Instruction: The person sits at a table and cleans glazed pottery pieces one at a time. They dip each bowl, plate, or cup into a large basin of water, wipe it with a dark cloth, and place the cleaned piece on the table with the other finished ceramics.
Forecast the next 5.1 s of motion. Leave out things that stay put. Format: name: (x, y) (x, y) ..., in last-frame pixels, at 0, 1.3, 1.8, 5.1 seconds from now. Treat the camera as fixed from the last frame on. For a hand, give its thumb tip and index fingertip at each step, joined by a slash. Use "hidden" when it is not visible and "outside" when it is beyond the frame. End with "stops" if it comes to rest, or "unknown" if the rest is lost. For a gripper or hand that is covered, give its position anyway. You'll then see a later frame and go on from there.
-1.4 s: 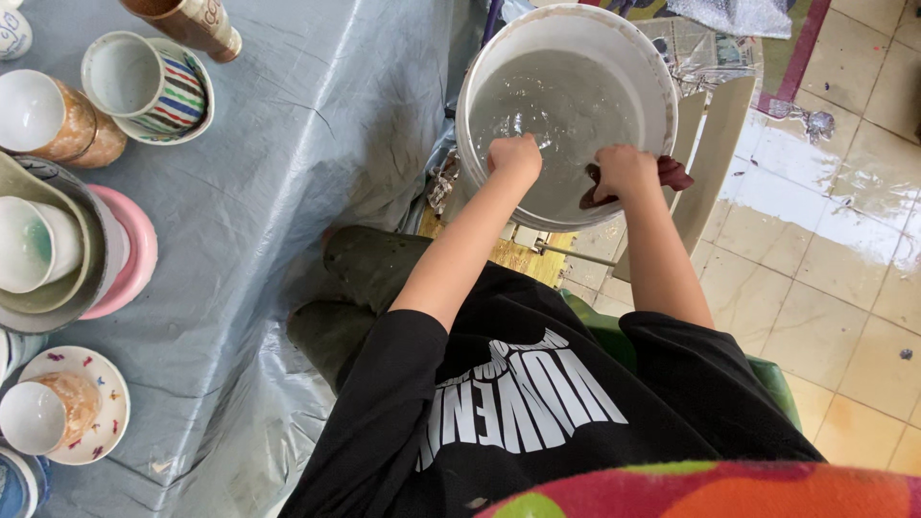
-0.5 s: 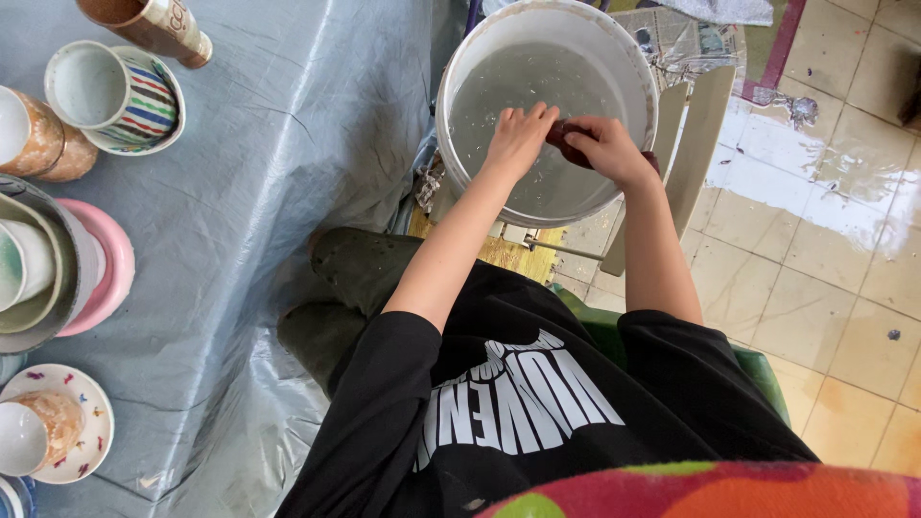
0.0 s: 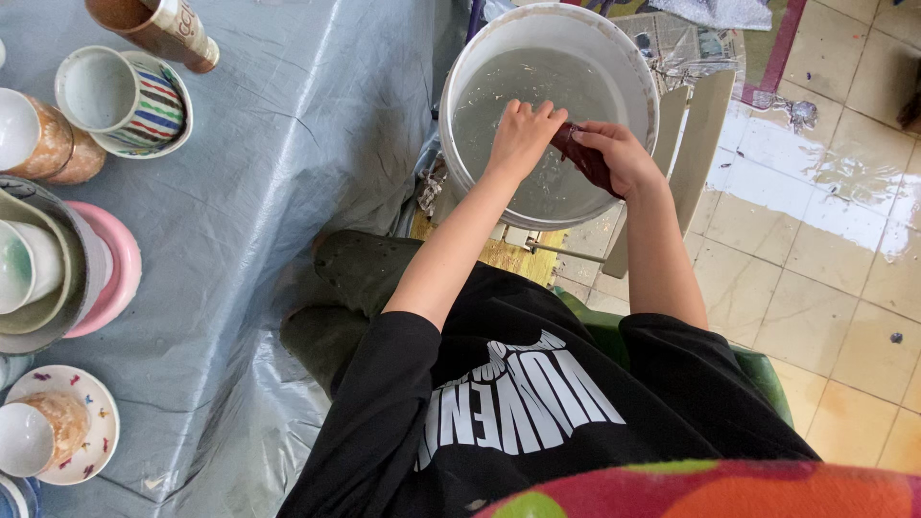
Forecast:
dark red cloth: (587, 155) (580, 186) (600, 186) (600, 186)
small clear glass: (561, 132) (524, 125) (576, 162) hidden
cream mug with blue pattern: outside outside outside (47, 88)
left hand: (537, 129)/(553, 116) (548, 119)/(534, 130) (563, 109)/(573, 129) (162, 148)/outside
right hand: (573, 141)/(565, 135) (564, 174)/(570, 150) (566, 135)/(572, 131) (81, 103)/outside

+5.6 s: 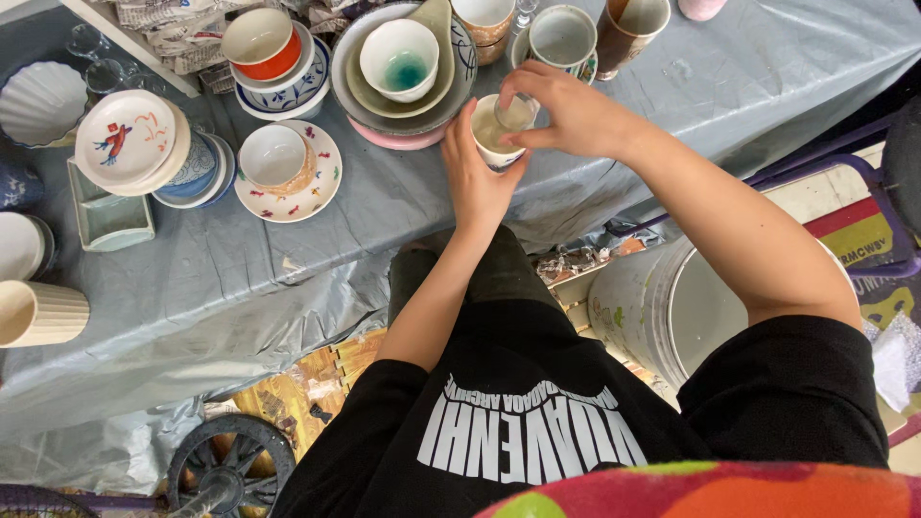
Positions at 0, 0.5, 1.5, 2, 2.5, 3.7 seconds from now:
clear stemmed glass: (514, 115) (598, 89) (699, 305) (683, 313) hidden (748, 326)
cream mug with blue pattern: (499, 134) (489, 123) (447, 136) stops
left hand: (526, 154)/(469, 103) (521, 145)/(456, 116) (690, 305)/(705, 299) (704, 329)/(689, 312) (675, 315)/(673, 313) (697, 312)/(682, 305)
right hand: (508, 141)/(508, 105) (592, 94)/(609, 63) (684, 336)/(689, 320) (673, 325)/(686, 303) (660, 319)/(675, 299) (768, 347)/(800, 343)

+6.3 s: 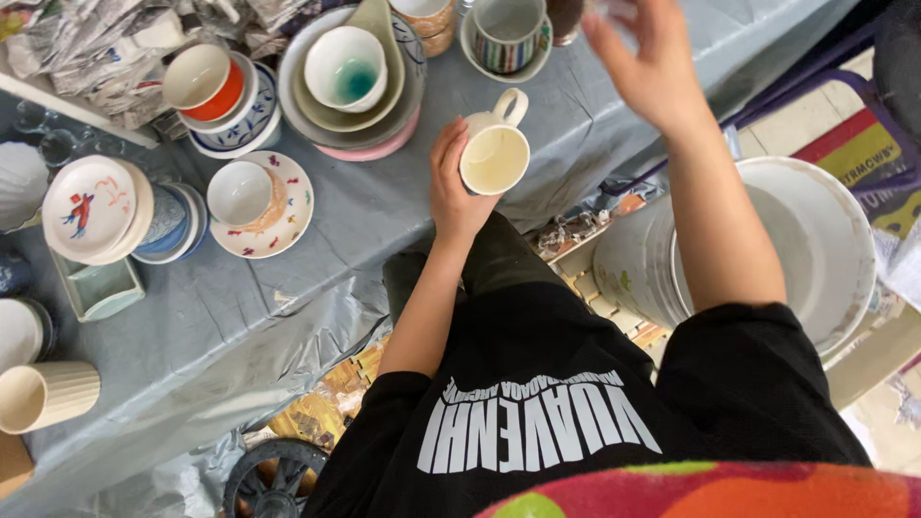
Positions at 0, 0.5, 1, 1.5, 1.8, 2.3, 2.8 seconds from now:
dark red cloth: (853, 373) (853, 373) (853, 373) (853, 373) (853, 373) (853, 373) (856, 325)
cream mug with blue pattern: (491, 155) (769, 249) (702, 264) (715, 253) (753, 252) (725, 254) (703, 277)
left hand: (514, 164)/(460, 128) (745, 281)/(774, 211) (697, 247)/(701, 225) (706, 237)/(711, 228) (732, 250)/(772, 221) (750, 247)/(714, 234) (748, 270)/(692, 242)
right hand: (591, 69)/(599, 32) (779, 262)/(805, 231) (688, 274)/(716, 250) (734, 259)/(753, 235) (756, 268)/(791, 242) (731, 299)/(768, 269) (754, 323)/(773, 308)

